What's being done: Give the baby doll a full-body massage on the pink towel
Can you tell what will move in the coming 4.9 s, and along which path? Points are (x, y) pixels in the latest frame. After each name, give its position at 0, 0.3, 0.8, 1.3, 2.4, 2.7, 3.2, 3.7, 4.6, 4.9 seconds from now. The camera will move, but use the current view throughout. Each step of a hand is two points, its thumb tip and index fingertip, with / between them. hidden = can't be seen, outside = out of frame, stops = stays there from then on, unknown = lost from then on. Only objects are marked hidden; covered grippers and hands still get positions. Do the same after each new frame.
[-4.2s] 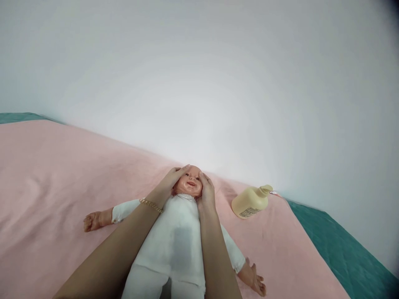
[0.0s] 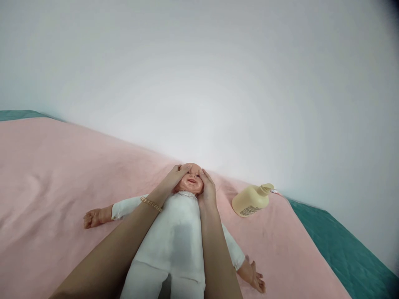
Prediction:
left hand: (191, 165)/(189, 169) (195, 170)/(187, 171) (192, 171)/(186, 171) (192, 166)/(191, 172) (188, 182)/(181, 168) (192, 194)/(191, 177) (190, 186)/(183, 169) (189, 184)/(182, 169) (184, 179)/(183, 168) (184, 179)/(181, 168)

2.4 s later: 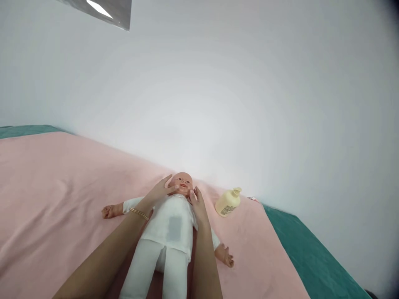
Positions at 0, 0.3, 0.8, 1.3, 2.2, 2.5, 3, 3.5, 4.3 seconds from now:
left hand: (181, 185)/(175, 175) (183, 193)/(183, 182) (182, 189)/(177, 177) (182, 188)/(176, 177) (178, 183)/(177, 176) (178, 183)/(176, 176) (184, 190)/(181, 180) (182, 187)/(179, 179) (178, 182)/(178, 176)

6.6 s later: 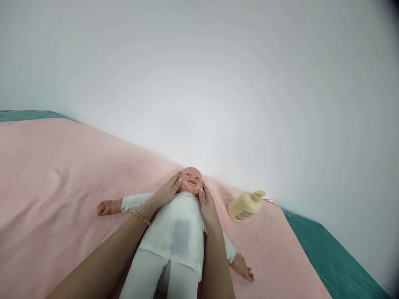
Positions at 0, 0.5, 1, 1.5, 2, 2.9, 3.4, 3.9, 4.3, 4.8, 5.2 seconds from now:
left hand: (183, 177)/(185, 171) (189, 181)/(188, 173) (192, 187)/(189, 175) (190, 184)/(189, 174) (185, 177)/(189, 174) (192, 188)/(189, 175) (191, 187)/(188, 175) (188, 183)/(188, 172) (186, 180)/(186, 171) (191, 186)/(188, 174) (191, 187)/(187, 174)
right hand: (201, 186)/(200, 179) (194, 187)/(200, 179) (192, 188)/(201, 181) (196, 186)/(201, 179) (200, 186)/(200, 179) (192, 188)/(200, 180) (193, 188)/(200, 180) (200, 186)/(201, 180) (203, 187)/(201, 180) (196, 186)/(201, 180) (191, 189)/(201, 179)

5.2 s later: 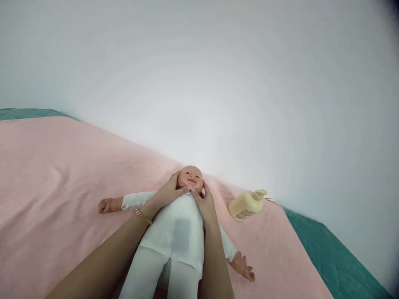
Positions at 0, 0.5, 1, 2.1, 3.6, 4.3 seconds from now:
right hand: (192, 188)/(202, 178) (193, 187)/(200, 178) (197, 185)/(201, 178) (199, 185)/(200, 178) (196, 185)/(202, 179) (201, 185)/(201, 178)

